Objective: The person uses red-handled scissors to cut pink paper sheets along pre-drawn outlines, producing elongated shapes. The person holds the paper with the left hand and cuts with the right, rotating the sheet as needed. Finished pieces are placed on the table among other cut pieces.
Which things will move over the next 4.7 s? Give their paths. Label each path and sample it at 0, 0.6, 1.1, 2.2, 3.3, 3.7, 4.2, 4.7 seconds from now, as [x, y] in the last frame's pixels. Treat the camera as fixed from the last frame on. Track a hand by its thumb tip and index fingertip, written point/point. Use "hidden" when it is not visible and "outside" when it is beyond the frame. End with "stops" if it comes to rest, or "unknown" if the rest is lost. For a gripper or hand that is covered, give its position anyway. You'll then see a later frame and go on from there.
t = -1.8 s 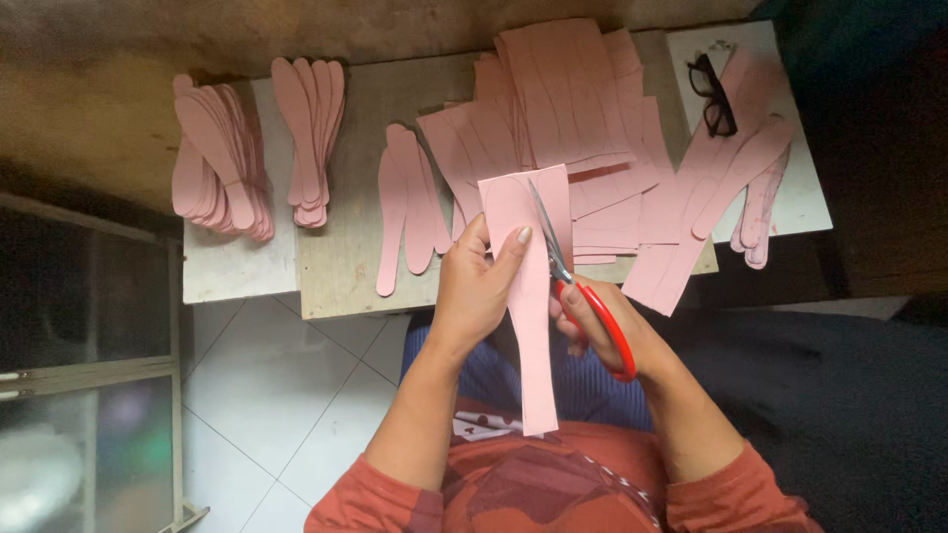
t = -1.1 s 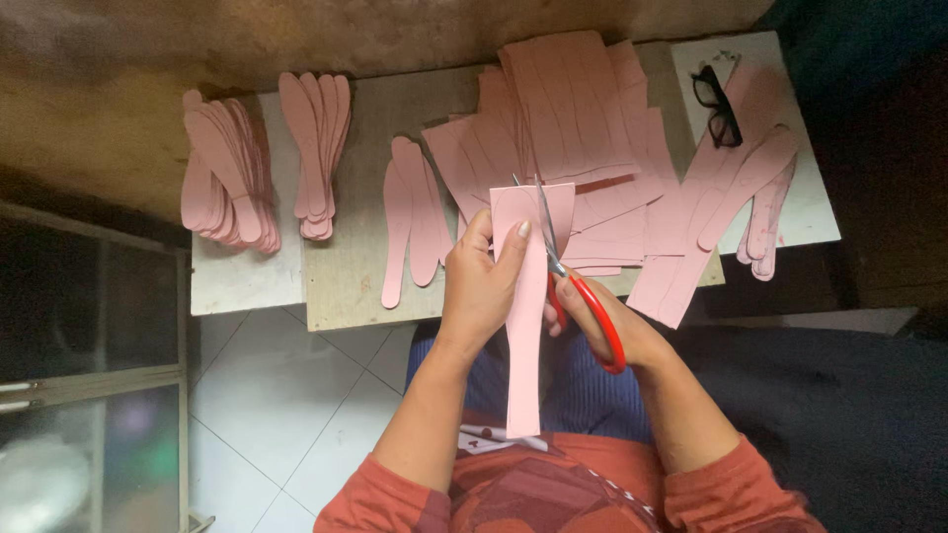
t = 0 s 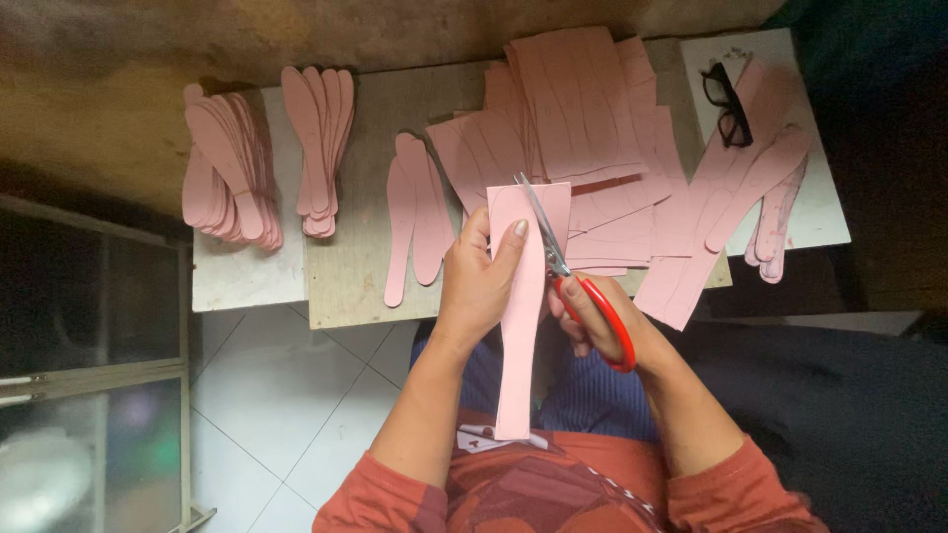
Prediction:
red-handled scissors: [569, 281] [567, 269] [567, 270] [554, 277] [564, 304] [565, 304] [566, 308] [572, 314]
elongated pink paper piece: [521, 301] [519, 307] [510, 312] [444, 263] [424, 218] [424, 209] [422, 204] [441, 172]
left hand: [522, 224]/[519, 225] [534, 232]/[534, 225] [534, 242]/[532, 237] [507, 237]/[532, 243] [491, 237]/[497, 231] [529, 244]/[521, 233] [525, 244]/[516, 230] [521, 238]/[512, 226]
right hand: [569, 274]/[563, 316] [568, 266]/[553, 294] [562, 272]/[547, 290] [558, 272]/[527, 298] [572, 302]/[551, 335] [571, 304]/[538, 324] [574, 305]/[549, 338] [578, 315]/[565, 346]

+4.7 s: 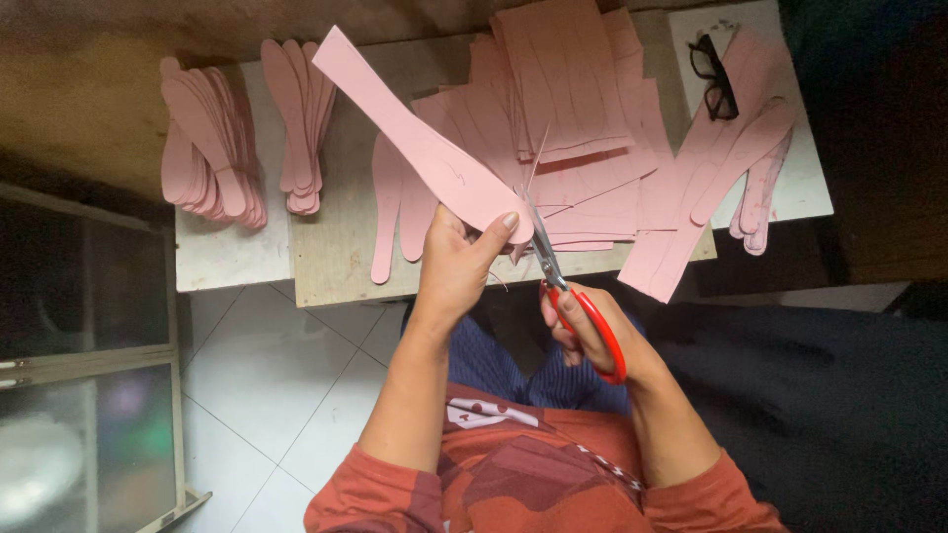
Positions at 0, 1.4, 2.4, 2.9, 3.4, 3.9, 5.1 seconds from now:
red-handled scissors: [560, 290] [550, 278] [561, 307] [571, 312] [573, 318] [578, 315] [594, 344]
elongated pink paper piece: [427, 148] [456, 145] [500, 199] [509, 200] [517, 200] [517, 201] [541, 240]
left hand: [508, 214]/[499, 202] [505, 216]/[490, 188] [514, 254]/[511, 221] [521, 256]/[520, 221] [526, 260]/[526, 228] [526, 249]/[523, 218] [531, 259]/[524, 227]
right hand: [565, 291]/[553, 323] [545, 274]/[548, 314] [552, 316]/[537, 321] [565, 319]/[563, 338] [564, 325]/[566, 345] [564, 320]/[573, 349] [565, 320]/[549, 316]

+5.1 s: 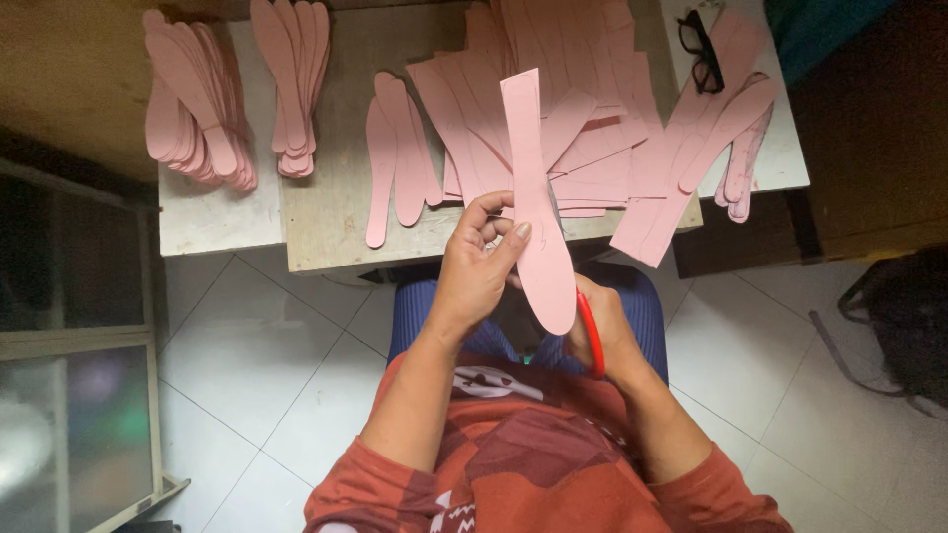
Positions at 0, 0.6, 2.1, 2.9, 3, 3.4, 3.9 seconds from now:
red-handled scissors: [585, 314] [587, 316] hidden [570, 296] stops
elongated pink paper piece: [535, 210] [542, 260] [552, 292] [561, 337] stops
left hand: [525, 228]/[517, 198] [533, 228]/[521, 192] [524, 226]/[512, 197] [542, 236]/[532, 222] [543, 235]/[533, 225] [544, 234]/[537, 224] [535, 231]/[530, 226]
right hand: [557, 290]/[541, 288] [544, 309]/[536, 270] [544, 307]/[526, 271] [538, 320]/[534, 258] [535, 320]/[534, 265] [543, 308]/[535, 286] [549, 297]/[549, 310]

